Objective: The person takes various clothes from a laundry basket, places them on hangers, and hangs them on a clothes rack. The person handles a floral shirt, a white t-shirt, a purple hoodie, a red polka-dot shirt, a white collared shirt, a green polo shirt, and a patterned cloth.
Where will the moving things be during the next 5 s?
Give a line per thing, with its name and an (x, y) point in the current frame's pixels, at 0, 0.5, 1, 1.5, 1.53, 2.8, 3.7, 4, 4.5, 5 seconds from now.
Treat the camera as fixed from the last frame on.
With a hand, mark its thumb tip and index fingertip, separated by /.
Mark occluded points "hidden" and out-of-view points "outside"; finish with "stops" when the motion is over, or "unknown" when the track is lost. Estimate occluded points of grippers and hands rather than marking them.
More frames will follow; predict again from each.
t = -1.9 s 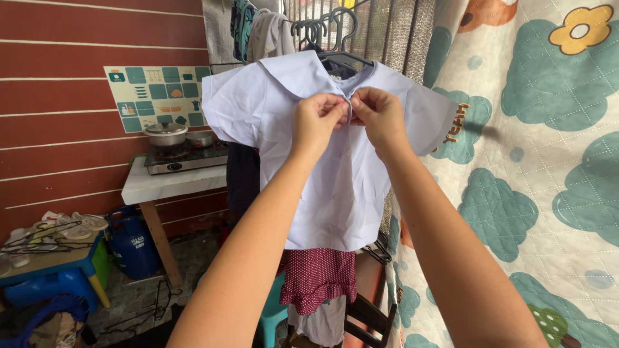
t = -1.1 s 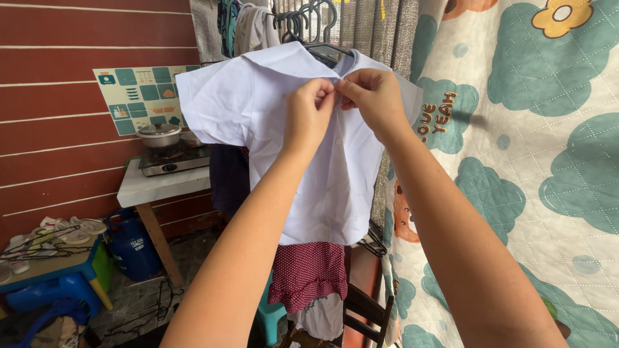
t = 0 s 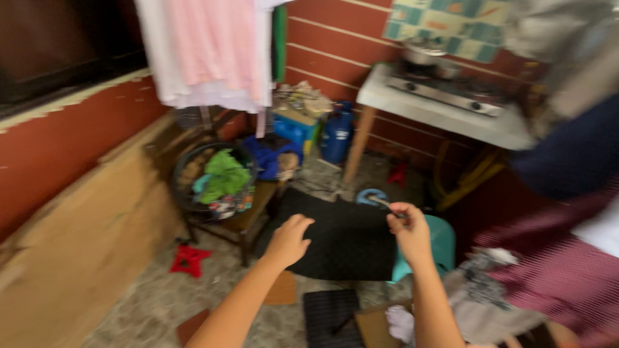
green polo shirt: (224, 176) (224, 176) (224, 176) (235, 168) (236, 166) (194, 187) (205, 191) (196, 194) (228, 179) (305, 224)
left hand: (308, 242)/(311, 221) (177, 218)/(168, 195) (189, 206)/(178, 188) (206, 212)/(202, 198) (206, 211)/(201, 198) (136, 145)/(130, 133) (195, 138)/(186, 109) (223, 213)/(192, 189) (183, 194)/(190, 176) (264, 184)/(271, 171)
right hand: (389, 217)/(392, 207) (263, 198)/(264, 187) (246, 189)/(246, 175) (237, 180)/(244, 179) (236, 176)/(242, 175) (274, 142)/(281, 121) (228, 178)/(235, 173) (237, 146)/(224, 146) (304, 136)/(295, 131) (455, 228)/(449, 217)

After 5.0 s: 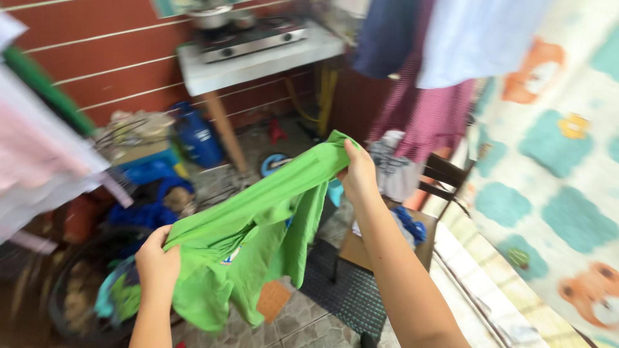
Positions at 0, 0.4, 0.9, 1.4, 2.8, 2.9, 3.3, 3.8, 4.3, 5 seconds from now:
green polo shirt: (253, 237) (363, 209) (384, 196) hidden (528, 311) (550, 327) outside (537, 294) (425, 303) outside
black plastic hanger: hidden hidden hidden hidden outside outside outside outside (487, 295) (391, 270)
left hand: (183, 243)/(178, 227) (314, 194)/(313, 180) (371, 184)/(372, 182) (365, 190)/(364, 189) (523, 251)/(524, 257) (542, 262)/(543, 270) (571, 282)/(569, 284) (511, 253)/(506, 218) (429, 253)/(426, 212) (355, 270)/(359, 249)
right hand: (349, 142)/(339, 138) (439, 157)/(435, 153) (447, 143)/(446, 135) (435, 130)/(435, 128) outside outside outside outside (546, 337)/(538, 317) (434, 301)/(427, 281)

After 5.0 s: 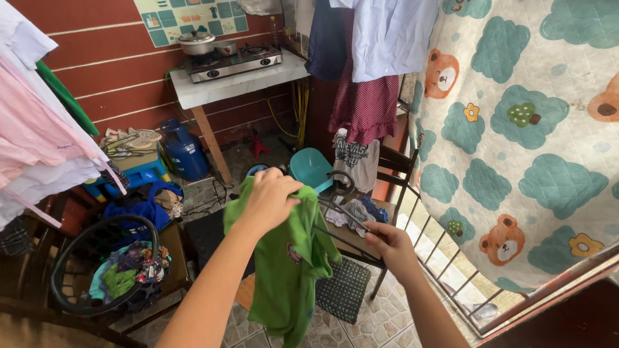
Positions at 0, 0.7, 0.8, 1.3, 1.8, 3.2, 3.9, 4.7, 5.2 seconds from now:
green polo shirt: (288, 261) (300, 241) (296, 246) (281, 253) (259, 222) (323, 188) (420, 34) (394, 101) (394, 101)
black plastic hanger: (337, 220) (300, 197) (291, 199) (248, 194) (233, 159) (336, 109) outside outside hidden
left hand: (299, 201)/(302, 187) (248, 198)/(249, 187) (240, 203)/(241, 192) (222, 193)/(219, 184) (172, 193)/(170, 179) (267, 156)/(258, 141) (353, 12)/outside (228, 147)/(206, 124) (77, 256)/(43, 243)
right hand: (368, 239)/(365, 228) (361, 182)/(356, 187) (359, 174)/(356, 177) (314, 182)/(312, 174) (304, 157)/(302, 154) (371, 109)/(373, 102) outside (317, 53)/(324, 10) (173, 185)/(162, 149)

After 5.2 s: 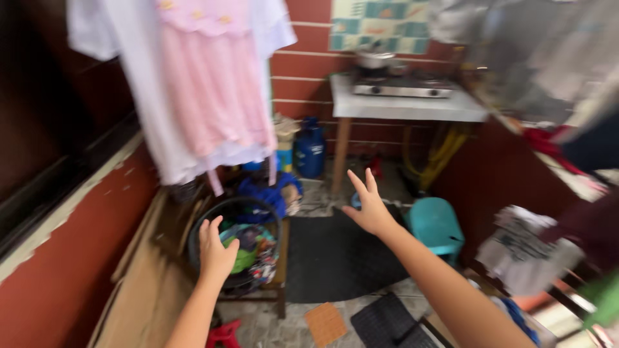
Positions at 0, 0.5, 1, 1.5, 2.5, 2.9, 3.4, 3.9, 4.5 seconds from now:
black, white and red patterned cloth: (265, 263) (265, 263) (265, 263) (256, 260) (255, 269) (341, 266) (458, 290) (491, 305) (444, 273)
orange and purple cloth bundle: hidden (257, 242) (257, 242) (256, 236) (293, 219) (376, 265) (490, 301) (480, 319) (480, 319)
left hand: (238, 240)/(221, 217) (211, 273)/(201, 248) (245, 274)/(239, 264) (249, 278)/(251, 276) (250, 239)/(251, 237) (339, 259)/(341, 253) (436, 280)/(439, 273) (477, 295)/(477, 285) (428, 241)/(427, 241)
right hand: (344, 212)/(350, 172) (271, 231)/(265, 207) (272, 255)/(267, 245) (259, 243)/(249, 236) (304, 200)/(301, 191) (385, 249)/(384, 241) (505, 295)/(535, 287) (510, 282)/(499, 275) (477, 270)/(478, 268)

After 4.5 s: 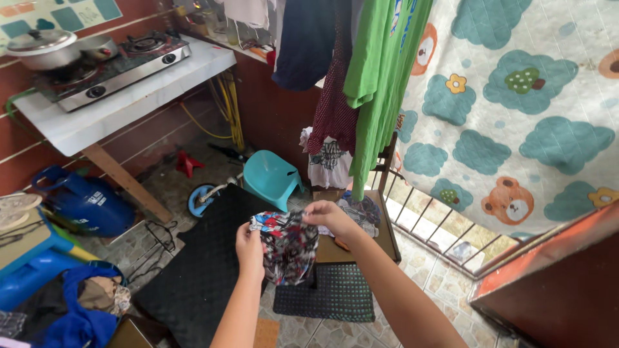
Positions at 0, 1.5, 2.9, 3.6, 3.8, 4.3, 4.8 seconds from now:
black, white and red patterned cloth: (286, 246) (265, 229) (453, 305) (456, 301) (477, 282) (566, 287) (568, 270)
light grey printed garment: (330, 162) (317, 161) (466, 283) (512, 286) (532, 274) (565, 268) (562, 253)
left hand: (256, 225)/(257, 224) (253, 218)/(260, 210) (473, 248)/(483, 250) (479, 252)/(486, 230) (500, 253)/(505, 236) (563, 244)/(575, 225) (555, 240)/(565, 222)
right hand: (305, 219)/(305, 216) (332, 149)/(333, 144) (485, 268)/(480, 253) (575, 274)/(558, 249) (602, 282)/(582, 256) outside outside

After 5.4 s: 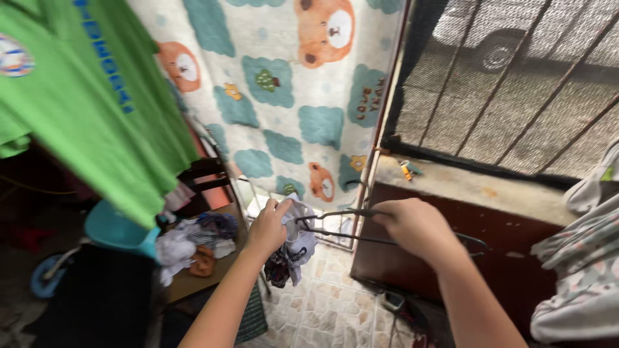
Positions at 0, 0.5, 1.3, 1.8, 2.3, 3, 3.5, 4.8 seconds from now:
thin black hanger: (382, 230) (258, 292) (238, 297) (264, 302) (245, 282) (260, 283) (224, 255) (205, 271)
black, white and red patterned cloth: (280, 266) outside outside outside outside (143, 338) (158, 326) outside
light grey printed garment: (300, 237) (229, 305) (203, 292) (227, 283) (213, 291) (195, 289) (250, 258) (235, 276)
left hand: (278, 224)/(289, 202) (206, 279)/(214, 251) (203, 290)/(181, 254) (219, 290)/(226, 277) (154, 274)/(156, 262) (158, 275)/(152, 251) (113, 267)/(118, 250) (132, 301)/(130, 255)
right hand: (380, 221)/(377, 213) (245, 285)/(251, 282) (220, 284)/(223, 283) (223, 303)/(224, 292) (252, 276)/(260, 280) (262, 256)/(263, 268) (230, 242)/(228, 239) (176, 309)/(173, 295)

